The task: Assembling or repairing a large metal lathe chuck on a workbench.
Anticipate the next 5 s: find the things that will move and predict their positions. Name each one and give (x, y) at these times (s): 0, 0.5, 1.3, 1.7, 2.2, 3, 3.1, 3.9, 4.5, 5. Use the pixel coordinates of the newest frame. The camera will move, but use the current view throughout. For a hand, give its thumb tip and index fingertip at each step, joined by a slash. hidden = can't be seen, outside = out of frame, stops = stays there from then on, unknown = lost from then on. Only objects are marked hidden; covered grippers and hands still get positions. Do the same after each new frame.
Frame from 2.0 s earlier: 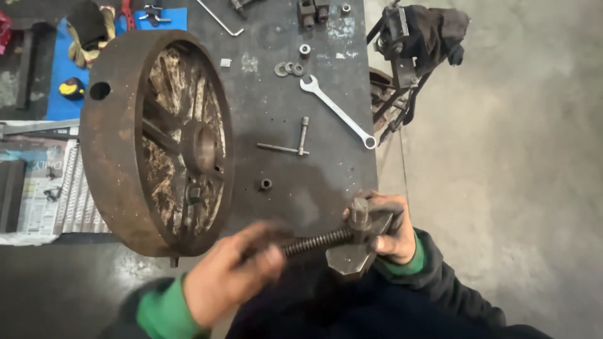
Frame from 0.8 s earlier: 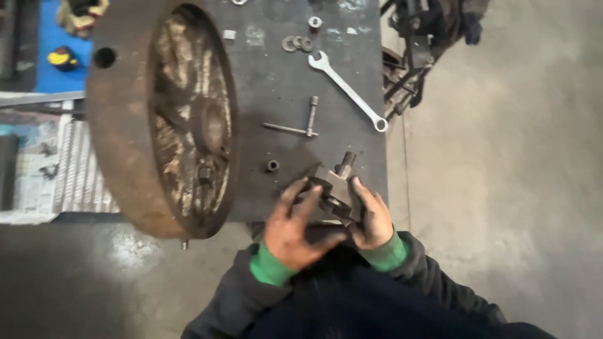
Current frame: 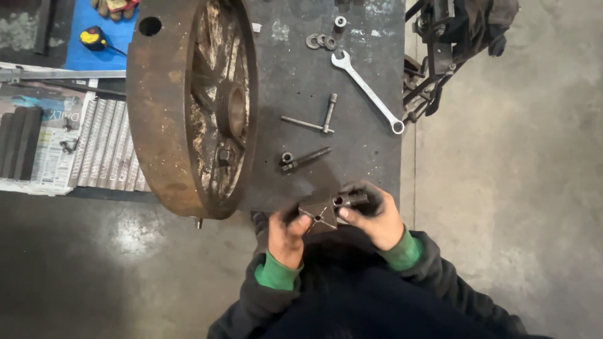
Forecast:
steel chuck jaw with threaded stud: (328, 211) (340, 213) (314, 224) (316, 246) (27, 210) (183, 65) (189, 70) (228, 100) (209, 97) (187, 118)
left hand: (309, 217)/(310, 197) (309, 209)/(321, 201) (295, 211)/(306, 209) (279, 258)/(288, 234) unknown
right hand: (341, 212)/(342, 193) (348, 215)/(352, 198) (305, 228)/(314, 209) (318, 252)/(310, 226) (54, 247)/(72, 163) (346, 119)/(359, 104) (332, 122)/(351, 107) (320, 129)/(336, 115) (324, 155)/(336, 140) (338, 186)/(347, 180)

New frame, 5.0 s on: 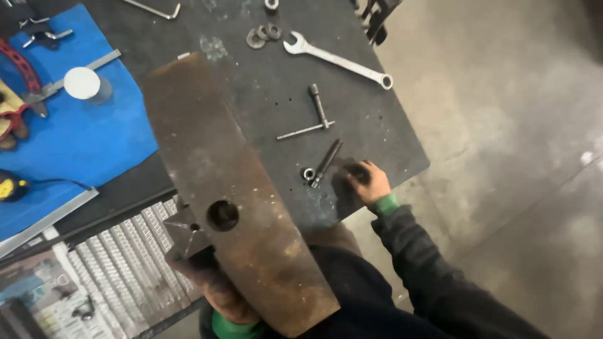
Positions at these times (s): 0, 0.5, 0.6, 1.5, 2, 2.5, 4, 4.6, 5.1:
threaded screw with square head: (326, 163) (326, 163) (323, 170) hidden outside hidden (231, 310) hidden hidden
steel chuck jaw with threaded stud: (188, 232) (192, 241) (219, 232) (268, 242) (262, 288) (262, 283) (253, 271) (230, 264) (222, 261)
left hand: (203, 264)/(188, 239) (216, 292)/(190, 249) (220, 294)/(193, 245) (269, 267)/(251, 242) (258, 307)/(243, 275) (250, 284)/(240, 278) (249, 280)/(240, 269) (239, 283)/(229, 267) (230, 283)/(219, 268)
right hand: (348, 176)/(351, 165) (334, 180)/(318, 163) (340, 179)/(325, 167) (385, 265)/(408, 228) (396, 274)/(358, 274) unknown

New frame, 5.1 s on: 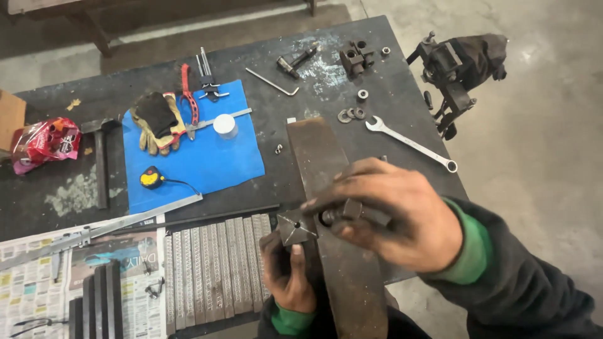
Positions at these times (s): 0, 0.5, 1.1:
threaded screw with square head: (347, 213) (341, 213) (332, 218)
right hand: (342, 235)/(328, 199) (338, 224)/(314, 209) (329, 233)/(303, 226)

